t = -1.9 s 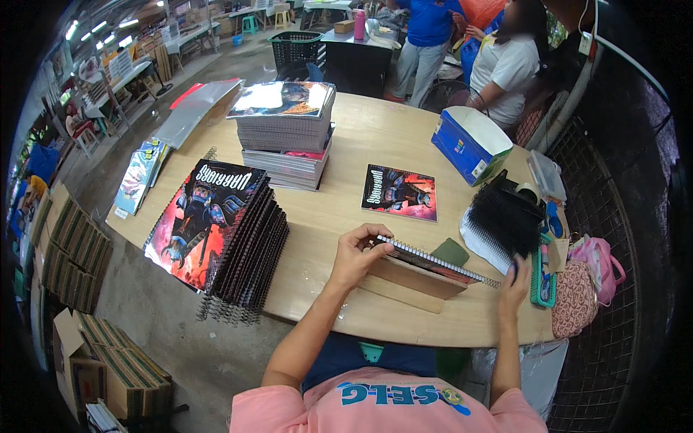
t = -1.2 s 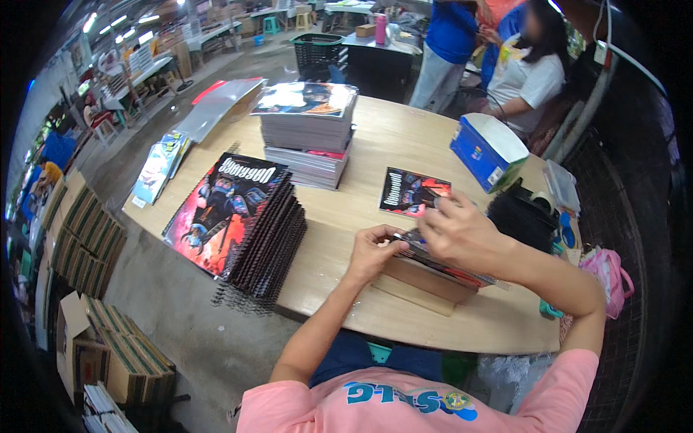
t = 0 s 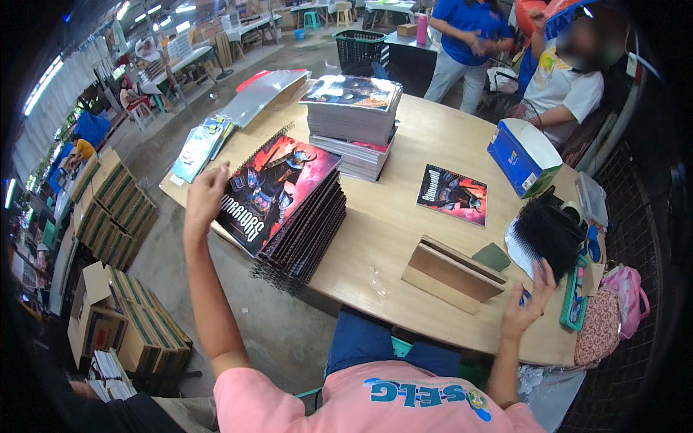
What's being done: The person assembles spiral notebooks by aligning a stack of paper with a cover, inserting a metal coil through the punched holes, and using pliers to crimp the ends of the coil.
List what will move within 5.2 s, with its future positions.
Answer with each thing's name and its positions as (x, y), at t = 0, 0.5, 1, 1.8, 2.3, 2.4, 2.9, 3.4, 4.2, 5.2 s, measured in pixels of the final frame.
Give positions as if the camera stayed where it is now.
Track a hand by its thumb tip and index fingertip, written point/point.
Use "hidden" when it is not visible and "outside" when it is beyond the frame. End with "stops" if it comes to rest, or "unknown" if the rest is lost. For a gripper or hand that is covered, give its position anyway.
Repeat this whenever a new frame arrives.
Warriors spiral notebook: (273, 189) (256, 183) (264, 179) stops
Warriors spiral notebook: (453, 195) (453, 195) (453, 195) (454, 194) (453, 195) (454, 193) (461, 184) (422, 214) (407, 224) (457, 255)
wooden notebook holder stand: (453, 275) (453, 275) (443, 269) (465, 268) stops
left hand: (222, 166)/(226, 166) (201, 178)/(234, 168) (409, 264)/(408, 223) (426, 183)/(416, 178) (430, 179)/(424, 180) (433, 178)/(426, 178) (429, 167)/(426, 160) (387, 210)/(383, 185) (383, 233)/(365, 194) (418, 268)/(412, 227)
right hand: (514, 284)/(530, 264) (271, 179)/(300, 144) (442, 294)/(454, 249) (475, 219)/(484, 212) (473, 218)/(482, 211) (472, 218)/(482, 212) (473, 209)/(493, 198) (456, 223)/(455, 214) (454, 243)/(451, 227) (489, 269)/(489, 256)

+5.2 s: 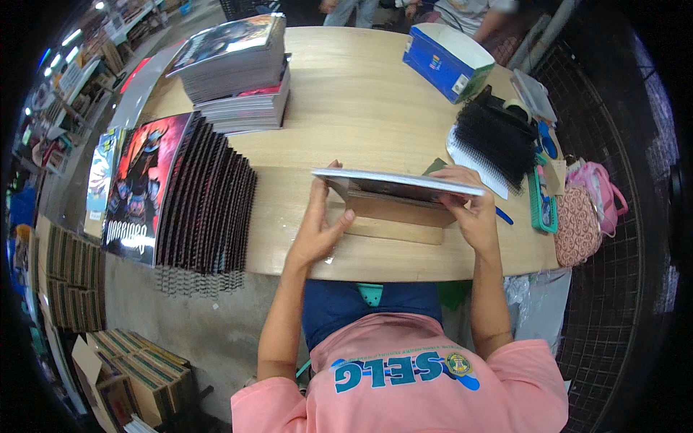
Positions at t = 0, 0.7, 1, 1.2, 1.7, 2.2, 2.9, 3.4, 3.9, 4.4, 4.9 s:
green rubber pad: (435, 167) (435, 167) (435, 167) (435, 167) (435, 167) (435, 167) (435, 167) (435, 167) (435, 167) (447, 164) (481, 168)
black metal spiral coil: hidden hidden hidden hidden (483, 161) (486, 194) (484, 193) (478, 194) (483, 201) (485, 206) (478, 194)
left hand: (355, 214)/(333, 167) (357, 171)/(315, 150) (437, 206)/(459, 187) (439, 200)/(456, 187) (466, 200)/(457, 184) (456, 198)/(457, 188) (450, 195)/(455, 187) (448, 195)/(452, 186) (463, 206)/(466, 192) (468, 206)/(464, 192) (435, 197)/(427, 185)
right hand: (440, 193)/(436, 178) (469, 159)/(477, 152) (468, 164)/(471, 156) (478, 153)/(480, 147) (481, 169)/(479, 156) (474, 194)/(469, 181) (468, 199)/(465, 189) (468, 199)/(467, 187) (445, 159)/(439, 144) (440, 190)/(439, 170) (493, 190)/(454, 176)

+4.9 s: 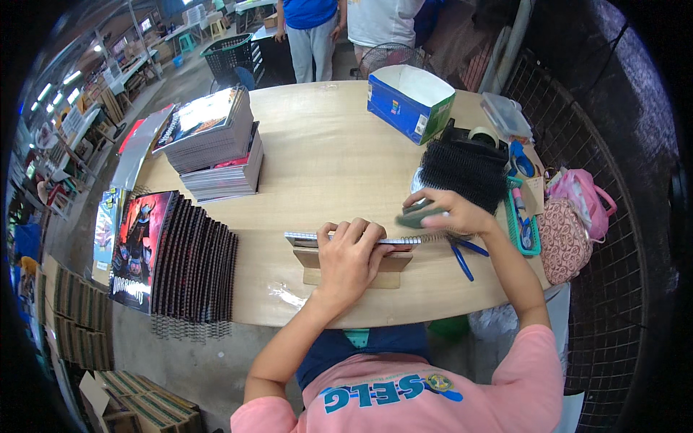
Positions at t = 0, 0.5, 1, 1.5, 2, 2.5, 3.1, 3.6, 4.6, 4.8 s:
Warriors spiral notebook: (353, 240) (355, 241) (360, 243) (360, 242) (353, 239) (358, 242) (357, 240) (358, 239) (249, 146) (135, 202)
blue-handled pliers: (462, 253) (462, 253) (462, 253) (462, 253) hidden hidden (463, 256) (291, 196) (313, 60) (207, 93)
green rubber pad: (420, 216) (406, 226) (379, 223) (364, 211) (345, 214) (322, 220) stops
black metal spiral coil: (431, 238) (428, 242) (410, 240) (403, 238) (377, 237) (370, 238) (369, 238) (371, 238) (180, 139) (134, 113)
left hand: (389, 247)/(378, 238) (379, 245)/(366, 227) (354, 242)/(336, 232) (328, 238)/(314, 228) (309, 238)/(295, 224) (309, 239)/(282, 215) (317, 239)/(310, 228) (319, 236)/(308, 212) (190, 238)/(118, 193) (91, 223)/(91, 202)
right hand: (443, 233)/(409, 223) (407, 228)/(393, 219) (393, 225)/(381, 213) (371, 224)/(357, 217) (349, 221)/(334, 213) (330, 216)/(316, 215) (470, 253)/(478, 239) (327, 217)/(310, 207) (292, 77)/(307, 25) (165, 126)/(190, 87)

